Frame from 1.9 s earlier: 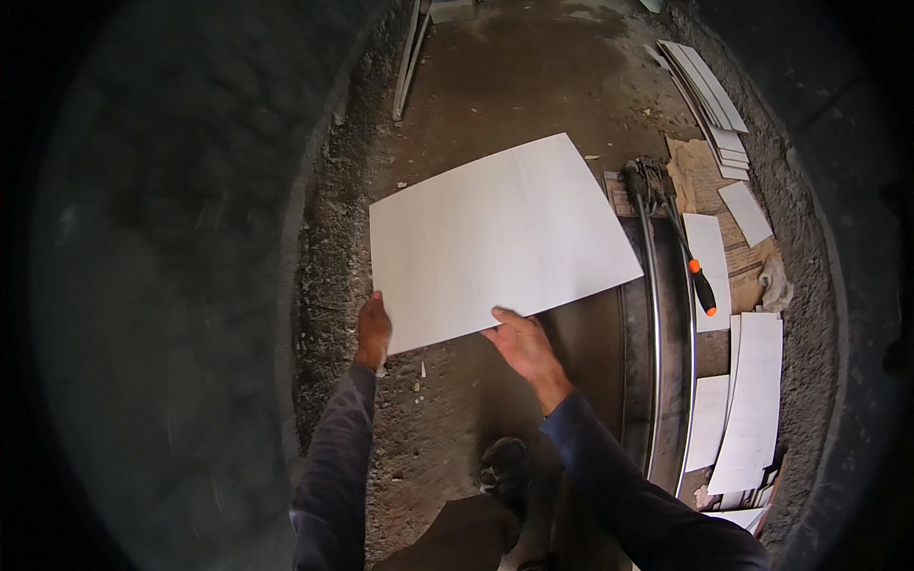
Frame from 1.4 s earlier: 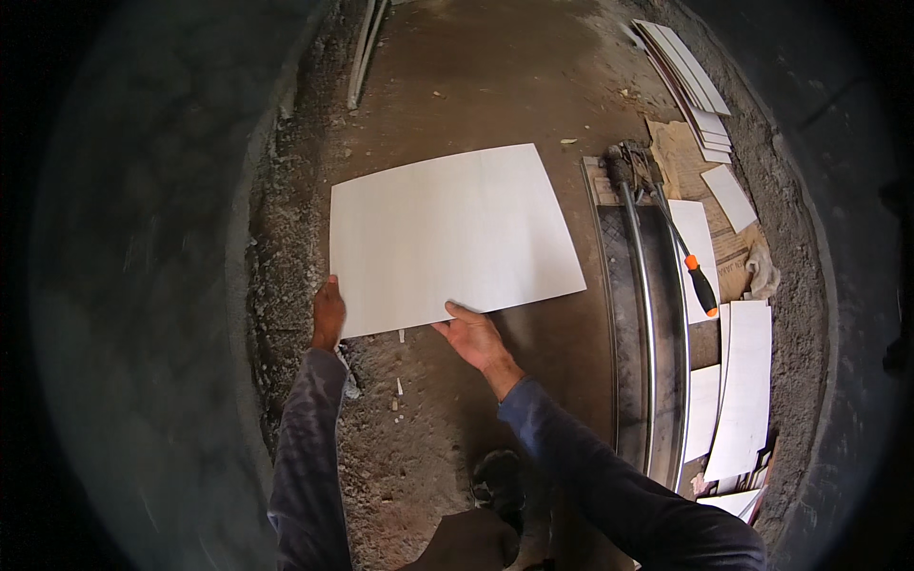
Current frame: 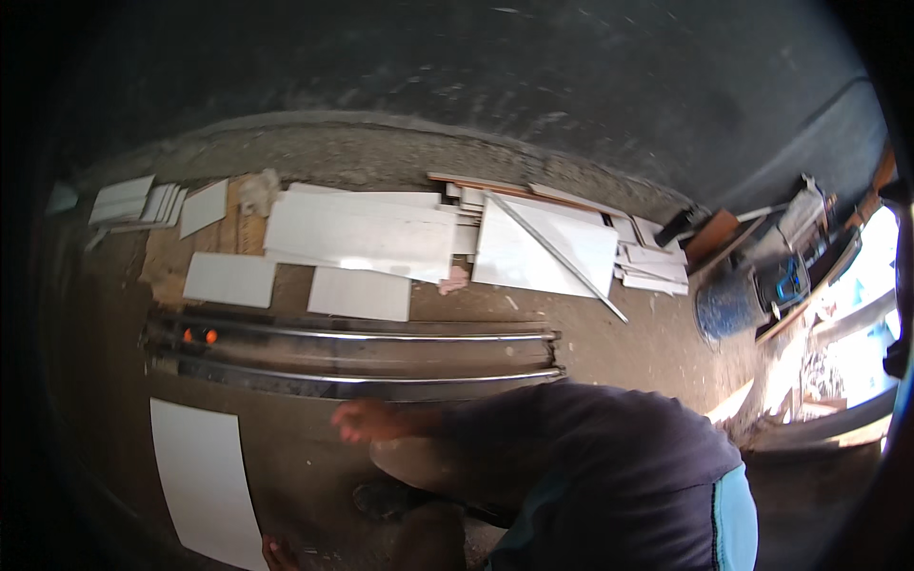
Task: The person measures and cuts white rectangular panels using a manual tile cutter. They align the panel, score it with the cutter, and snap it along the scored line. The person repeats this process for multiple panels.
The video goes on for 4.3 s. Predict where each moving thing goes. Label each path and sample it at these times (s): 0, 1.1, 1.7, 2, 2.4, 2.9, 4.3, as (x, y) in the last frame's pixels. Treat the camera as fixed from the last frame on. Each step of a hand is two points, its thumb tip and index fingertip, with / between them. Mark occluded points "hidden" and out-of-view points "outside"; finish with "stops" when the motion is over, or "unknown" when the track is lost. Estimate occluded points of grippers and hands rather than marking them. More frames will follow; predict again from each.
left hand: (270, 544)/(266, 536) outside (768, 353)/(754, 366) (815, 305)/(805, 308) (830, 338)/(817, 343) (818, 344)/(810, 346) (799, 309)/(794, 313)
right hand: (341, 433)/(335, 430) (762, 406)/(765, 414) (784, 455)/(781, 459) (802, 434)/(796, 433) (806, 428)/(801, 427) (809, 409)/(803, 412) (813, 335)/(810, 339)

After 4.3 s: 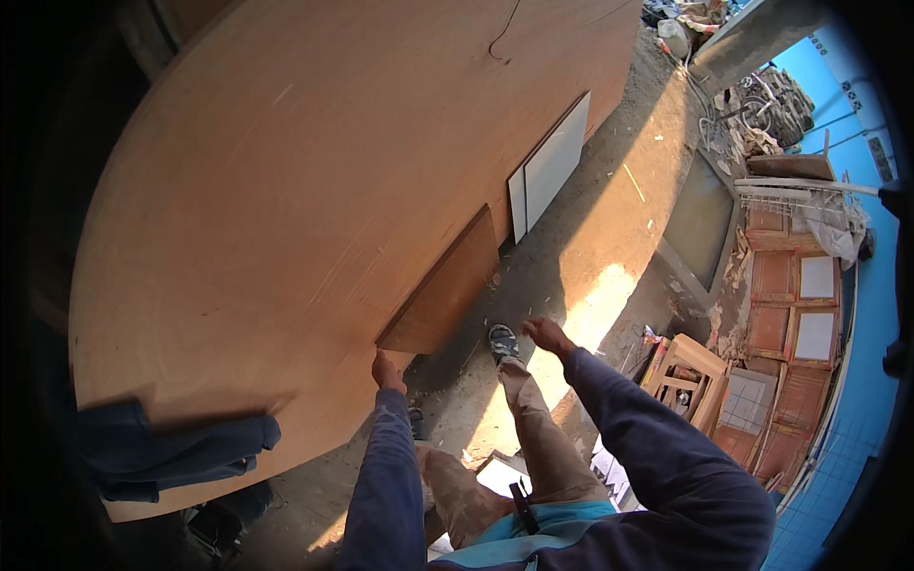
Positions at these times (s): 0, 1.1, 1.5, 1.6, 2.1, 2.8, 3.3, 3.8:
large square white tile with brown back: (446, 285) (501, 333) (513, 349) (521, 363) (485, 464) (355, 544) (316, 546) outside
left hand: (376, 348)/(381, 352) (442, 396)/(459, 398) (461, 411)/(470, 417) (468, 431)/(479, 434) (464, 555)/(472, 550) outside outside outside
right hand: (523, 322)/(525, 327) (544, 258)/(555, 269) (552, 286)/(563, 290) (565, 303)/(574, 306) (522, 413)/(530, 401) (315, 523)/(316, 502) (278, 528)/(288, 516) (258, 570)/(264, 559)

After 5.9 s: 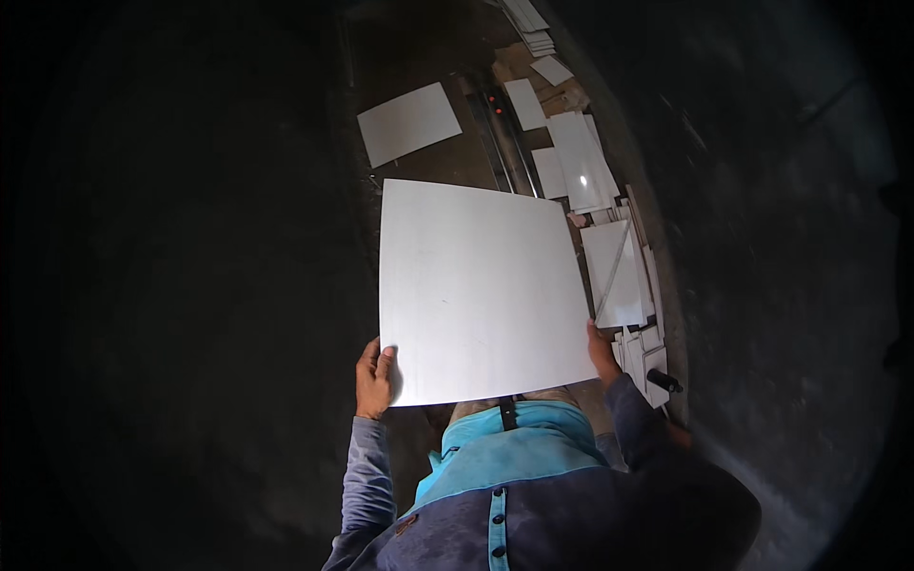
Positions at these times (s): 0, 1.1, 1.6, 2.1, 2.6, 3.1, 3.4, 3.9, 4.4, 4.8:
large square white tile with brown back: (483, 293) (570, 244) (506, 314) (510, 245) (508, 201) (486, 243) (473, 251) (445, 216) (440, 208) (443, 202)
left hand: (391, 346)/(392, 336) (522, 300)/(523, 275) (523, 316)/(525, 304) (447, 257)/(455, 267) (413, 223)/(433, 237) (389, 242)/(394, 261) (378, 261)/(375, 272) (366, 228)/(369, 244) (373, 224)/(376, 238) (381, 225)/(383, 229)
right hand: (588, 319)/(584, 327) (567, 288)/(596, 242) (545, 339)/(545, 327) (557, 279)/(562, 269) (583, 148)/(588, 161) (576, 211)/(586, 219) (558, 212)/(556, 225) (516, 175)/(518, 191) (493, 168)/(498, 179) (492, 164)/(494, 173)

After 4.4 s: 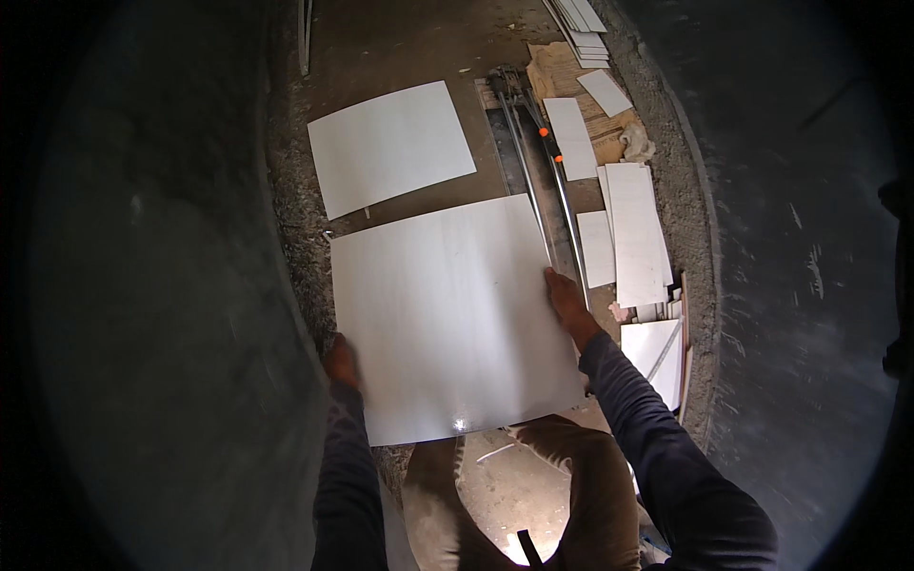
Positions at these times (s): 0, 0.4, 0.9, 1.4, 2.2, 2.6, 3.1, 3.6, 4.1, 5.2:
large square white tile with brown back: (451, 320) (446, 293) (434, 281) (434, 270) (432, 274) (457, 269) (514, 267) (550, 279) stops
left hand: (337, 332)/(343, 345) (346, 315)/(349, 318) (349, 305)/(359, 310) (353, 298)/(363, 298) (349, 304)/(358, 302) (367, 295)/(373, 291) (433, 279)/(437, 276) (481, 289)/(483, 295) (486, 286)/(489, 289) (481, 285)/(480, 293)
right hand: (548, 268)/(545, 277) (534, 246)/(529, 254) (513, 234)/(510, 238) (507, 226)/(504, 227) (509, 228)/(506, 233) (541, 222)/(537, 229) (614, 232)/(605, 240) (648, 252)/(641, 261) (647, 251)/(640, 259) (646, 282)/(635, 287)

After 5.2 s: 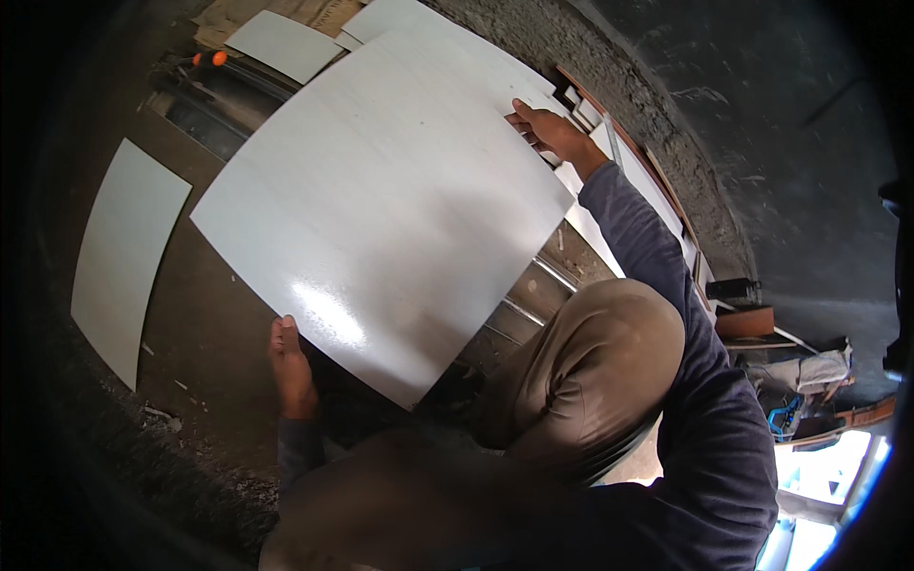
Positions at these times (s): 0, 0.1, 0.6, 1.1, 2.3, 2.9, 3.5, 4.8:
large square white tile with brown back: (381, 211) (385, 210) (384, 212) (376, 215) (398, 201) (354, 152) hidden hidden
left hand: (287, 318)/(301, 327) (286, 317)/(298, 317) (285, 319)/(299, 326) (291, 317)/(307, 321) (305, 309)/(318, 295) (193, 293)/(220, 297) unknown
right hand: (517, 105)/(509, 127) (532, 118)/(524, 141) (555, 177)/(550, 180) (605, 191)/(601, 169) (500, 84)/(493, 108) (597, 84)/(568, 90) (659, 127)/(561, 73) (804, 148)/(760, 117)

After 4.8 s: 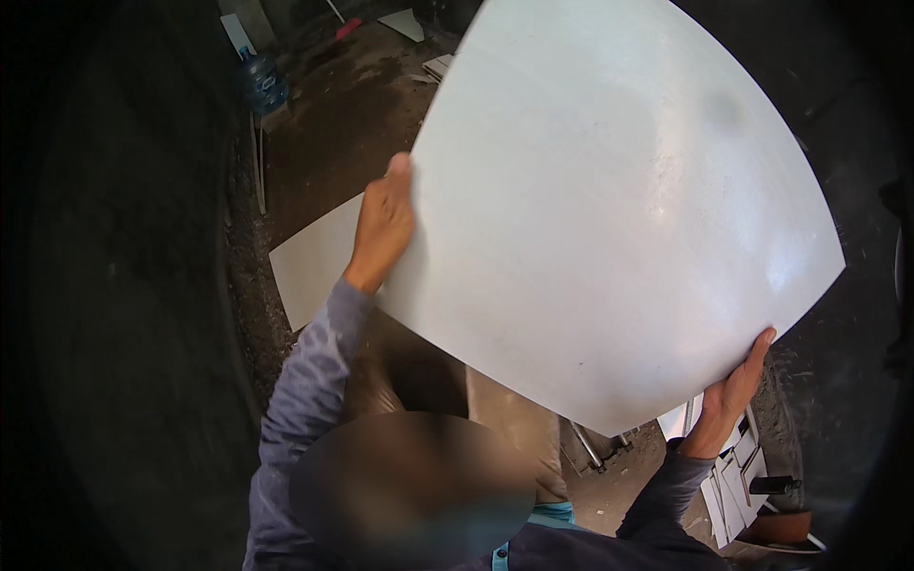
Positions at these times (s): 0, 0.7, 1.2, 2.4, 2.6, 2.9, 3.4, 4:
large square white tile with brown back: (607, 207) (573, 304) (548, 322) (541, 323) (545, 320) stops
left hand: (400, 170)/(417, 205) (488, 241)/(481, 268) (473, 263)/(468, 272) (465, 261)/(444, 267) (469, 256)/(447, 263) (469, 256)/(453, 263) (438, 265)/(438, 260) (417, 268)/(407, 262)
right hand: (771, 338)/(754, 319) (668, 367)/(654, 364) (635, 373)/(624, 372) (619, 368)/(608, 375) (617, 368)/(606, 377) (612, 364)/(604, 379) (620, 381)/(623, 379) (688, 383)/(691, 384)

